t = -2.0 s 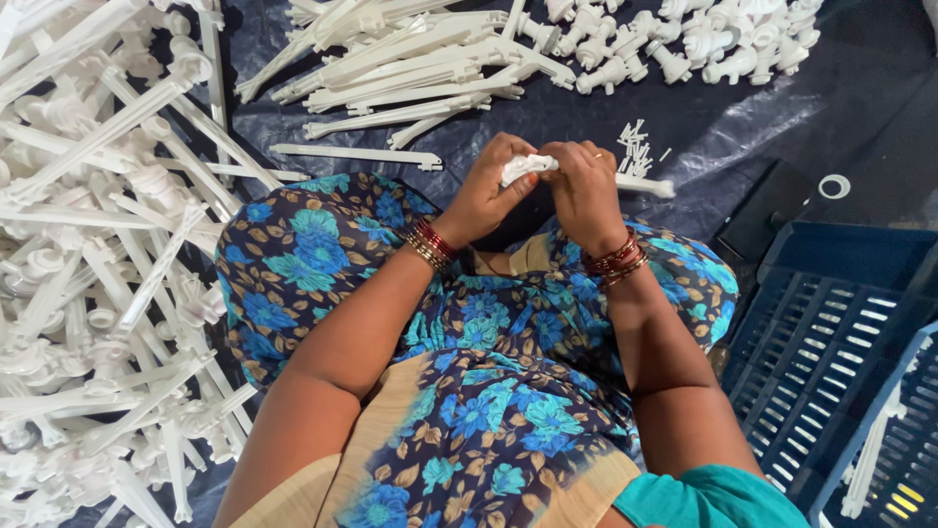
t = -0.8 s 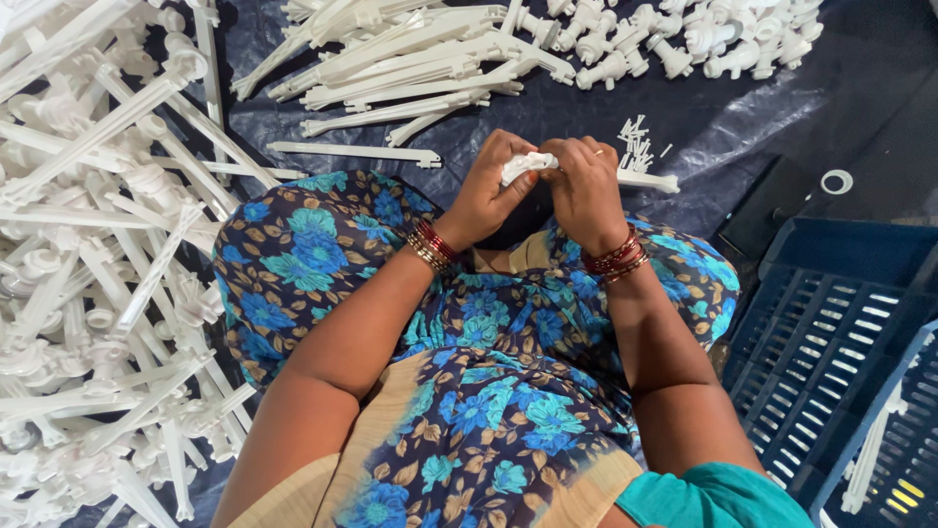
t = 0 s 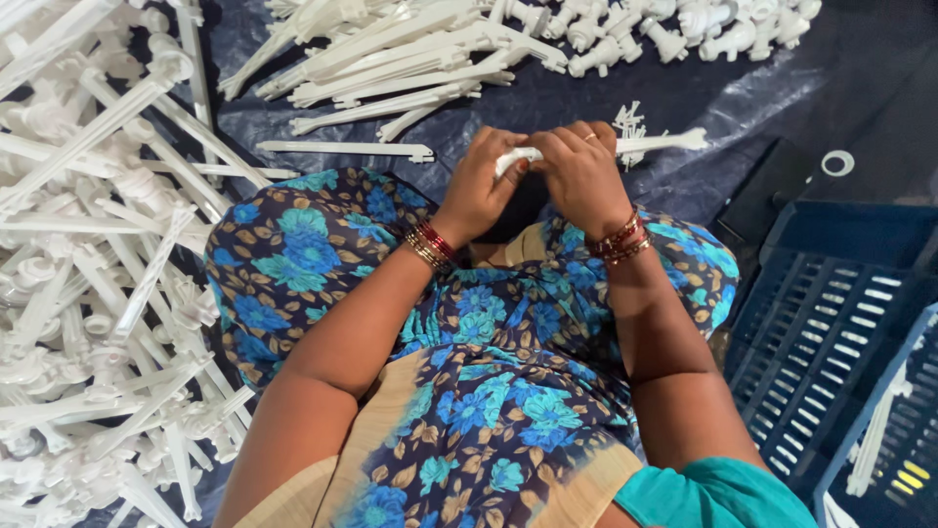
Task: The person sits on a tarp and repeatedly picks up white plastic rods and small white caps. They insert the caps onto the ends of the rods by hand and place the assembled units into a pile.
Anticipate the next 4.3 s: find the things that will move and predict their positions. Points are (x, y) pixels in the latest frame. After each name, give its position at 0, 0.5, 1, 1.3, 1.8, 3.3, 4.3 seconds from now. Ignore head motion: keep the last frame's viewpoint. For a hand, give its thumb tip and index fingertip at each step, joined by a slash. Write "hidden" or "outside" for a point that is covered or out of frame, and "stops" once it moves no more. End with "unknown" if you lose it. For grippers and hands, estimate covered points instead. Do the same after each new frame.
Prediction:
long white plastic rod: (621, 145) (578, 76) (570, 69) (590, 69) (598, 76) (573, 123) (583, 175)
white plastic cap: (507, 161) (478, 149) (477, 149) (486, 151) (489, 152) (487, 147) (489, 157)
tiny white plastic pin: hidden (551, 146) (527, 139) (496, 140) (497, 144) (501, 159) hidden
left hand: (525, 164)/(522, 142) (468, 122)/(472, 128) (464, 116)/(471, 128) (476, 133)/(480, 139) (484, 135)/(489, 145) (498, 136)/(494, 139) (510, 160)/(492, 140)
right hand: (536, 158)/(529, 141) (555, 154)/(555, 140) (543, 148)/(541, 139) (496, 143)/(502, 133) (503, 149)/(507, 137) (511, 175)/(539, 127) (508, 167)/(505, 144)

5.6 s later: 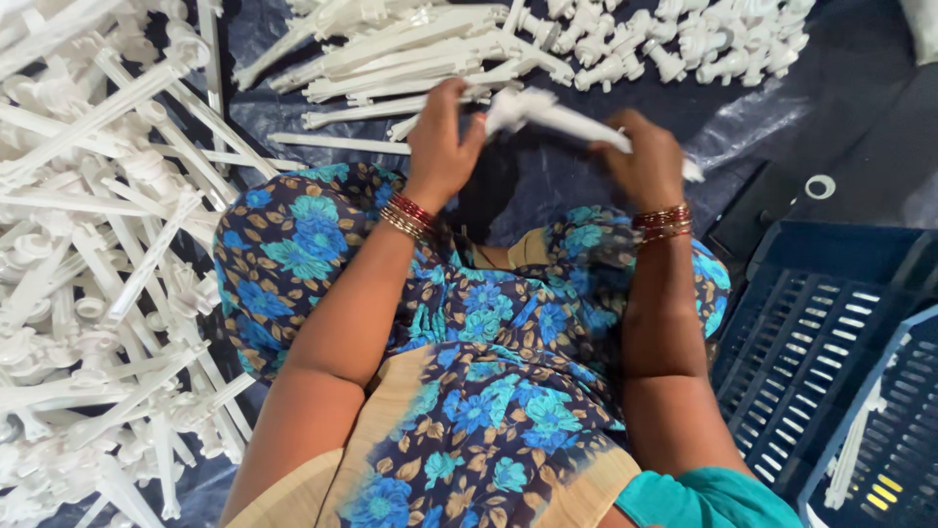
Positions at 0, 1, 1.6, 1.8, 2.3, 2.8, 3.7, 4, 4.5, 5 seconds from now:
long white plastic rod: hidden (495, 37) (586, 50) (576, 69) (651, 149) (611, 175) (629, 153) (640, 149) (585, 83) (606, 73)
white plastic cap: hidden outside (542, 160) (527, 149) (515, 159) (518, 155) (524, 160) (525, 154) (492, 153) (492, 152)
left hand: (478, 120)/(461, 90) (480, 127)/(491, 128) (537, 180)/(543, 132) (547, 173)/(535, 136) (539, 169)/(516, 134) (541, 164)/(537, 141) (542, 165)/(538, 144) (537, 151)/(537, 146) (481, 125)/(488, 133) (478, 124)/(488, 127)
right hand: (590, 140)/(607, 120) (548, 41)/(565, 13) (580, 117)/(561, 127) (594, 114)/(601, 90) (619, 143)/(655, 130) (560, 161)/(554, 136) (560, 155)/(551, 142) (574, 154)/(576, 124) (619, 143)/(622, 139) (570, 134)/(571, 120)

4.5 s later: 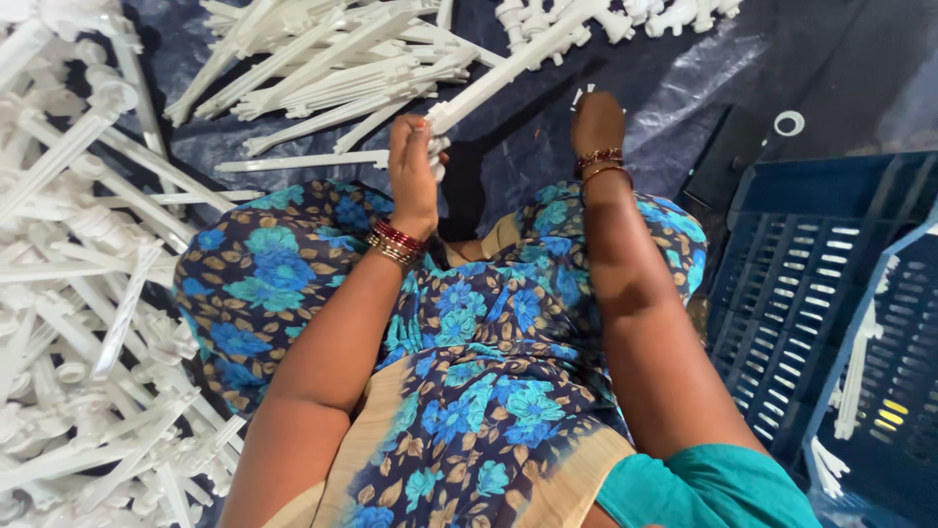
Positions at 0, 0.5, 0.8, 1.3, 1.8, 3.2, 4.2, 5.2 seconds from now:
long white plastic rod: (516, 62) (541, 46) (549, 60) (541, 74) (535, 97) (554, 152) (558, 148) (582, 154)
white plastic cap: (437, 151) (437, 150) (438, 158) (438, 149) hidden (447, 150) (452, 151) (466, 177)
tiny white plastic pin: hidden (503, 106) (444, 142) (454, 146) hidden (459, 155) (465, 156) (480, 185)
left hand: (419, 125)/(429, 131) (416, 124)/(427, 125) (429, 132)/(438, 138) (431, 138)/(446, 137) (442, 128)/(441, 134) (459, 173)/(447, 135) (463, 174)/(452, 139) (476, 203)/(470, 155)
right hand: (576, 111)/(578, 107) (514, 116)/(511, 102) (449, 145)/(455, 138) (459, 150)/(460, 154) (458, 159)/(468, 132) (468, 170)/(467, 131) (469, 165)/(478, 133) (483, 194)/(488, 151)

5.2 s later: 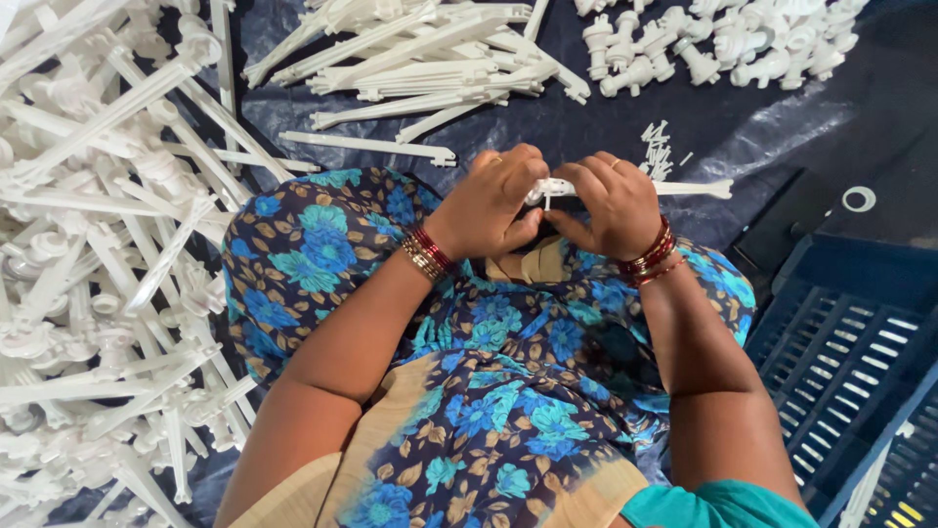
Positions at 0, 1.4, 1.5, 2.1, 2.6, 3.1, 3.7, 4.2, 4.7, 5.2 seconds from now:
long white plastic rod: (645, 188) (643, 195) (646, 196) (696, 152) (445, 233) (187, 317) stops
white plastic cap: (535, 191) (538, 194) (538, 195) (573, 106) hidden hidden hidden hidden hidden hidden
long white plastic rod: hidden hidden hidden hidden (449, 85) (543, 91) (475, 142) (667, 100) (635, 161) (630, 200)
white plastic cap: hidden hidden hidden hidden (626, 68) (627, 40) (539, 192) (495, 148) (530, 163) (532, 177)
left hand: (539, 218)/(545, 170) (542, 210)/(545, 178) (543, 210)/(546, 176) (523, 183)/(506, 132) (507, 192)/(513, 175) (519, 181)/(522, 182) (540, 155)/(553, 156) (513, 143)/(500, 114) (546, 181)/(546, 149) (525, 153)/(539, 148)
right hand: (546, 210)/(561, 169) (552, 206)/(565, 176) (552, 207)/(565, 179) (591, 123)/(599, 104) (511, 87)/(507, 79) (615, 90)/(616, 69) (558, 185)/(559, 173) (632, 190)/(625, 159) (620, 154)/(637, 123) (570, 174)/(576, 149)

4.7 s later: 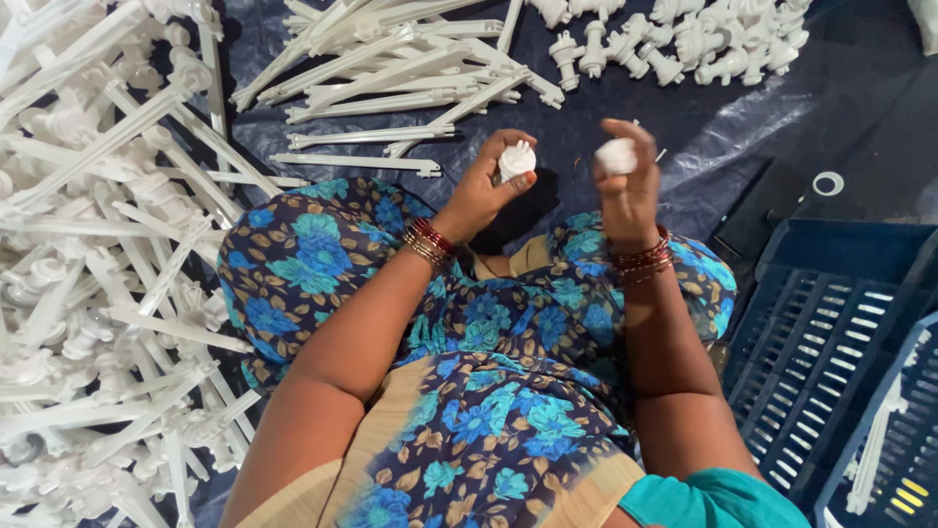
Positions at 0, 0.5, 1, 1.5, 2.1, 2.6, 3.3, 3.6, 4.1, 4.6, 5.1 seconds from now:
long white plastic rod: (617, 157) (614, 194) (619, 190) (620, 192) (636, 184) (588, 107) (582, 83) (602, 93) (599, 105) (589, 109) (588, 99)
white plastic cap: (516, 161) (519, 175) (520, 171) (521, 171) (528, 177) (489, 147) (481, 165) (487, 171) (490, 173) (493, 163) (485, 161)
tiny white plastic pin: hidden hidden hidden hidden hidden hidden hidden (520, 158) (500, 158) (509, 164) hidden
left hand: (533, 180)/(531, 149) (511, 154)/(524, 149) (540, 178)/(541, 153) (539, 178)/(541, 157) (537, 184)/(537, 163) (488, 137)/(489, 141) (472, 138)/(479, 140) (483, 146)/(489, 148) (487, 151)/(497, 153) (502, 161)/(502, 153) (495, 154)/(496, 153)
right hand: (602, 150)/(616, 121) (556, 172)/(560, 148) (555, 177)/(553, 152) (549, 179)/(550, 155) (550, 179)/(550, 162) (690, 121)/(689, 118) (613, 156)/(618, 149) (525, 167)/(527, 162) (502, 165)/(508, 155) (516, 169)/(528, 170) (510, 164)/(514, 159)

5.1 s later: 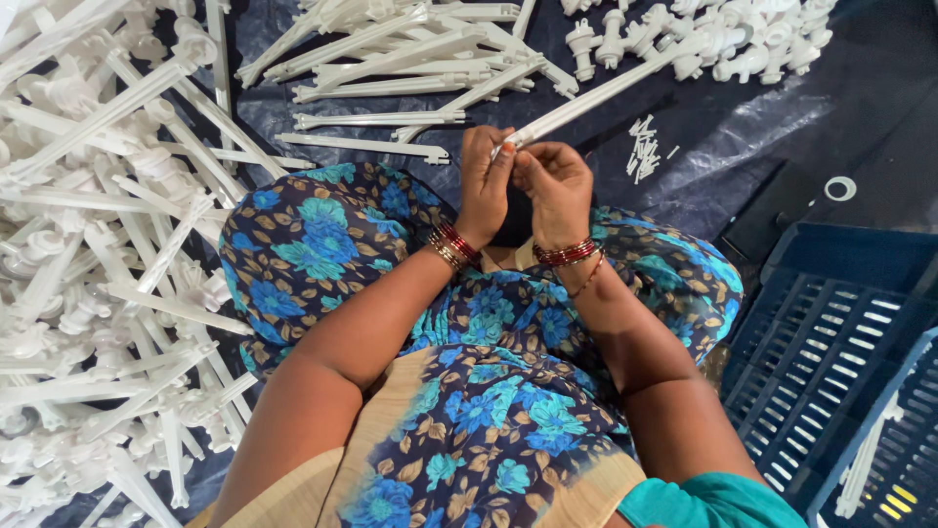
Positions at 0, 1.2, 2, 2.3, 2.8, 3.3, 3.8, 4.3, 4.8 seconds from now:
long white plastic rod: (608, 91) (617, 101) (608, 195) (604, 192) (623, 186) (625, 188) (448, 91) hidden hidden
white plastic cap: (500, 153) (512, 156) (519, 166) (513, 165) (519, 167) (518, 173) (317, 64) hidden hidden
long white plastic rod: hidden hidden hidden hidden hidden hidden hidden (514, 49) (553, 120)
white plastic cap: (582, 48) (582, 48) (582, 48) (582, 48) (582, 48) (582, 48) (582, 48) (581, 44) (568, 173)
left hand: (508, 144)/(510, 144) (515, 156)/(517, 142) (548, 193)/(524, 150) (537, 190)/(520, 148) (525, 187)/(526, 149) (530, 182)/(524, 154) (460, 125)/(453, 113) (477, 134)/(484, 131) (507, 124)/(520, 138)
right hand: (524, 155)/(528, 151) (521, 162)/(518, 173) (518, 176)/(538, 158) (523, 180)/(530, 151) (533, 183)/(544, 153) (536, 180)/(546, 160) (547, 132)/(532, 95) (548, 85)/(555, 63) (585, 143)/(579, 148)

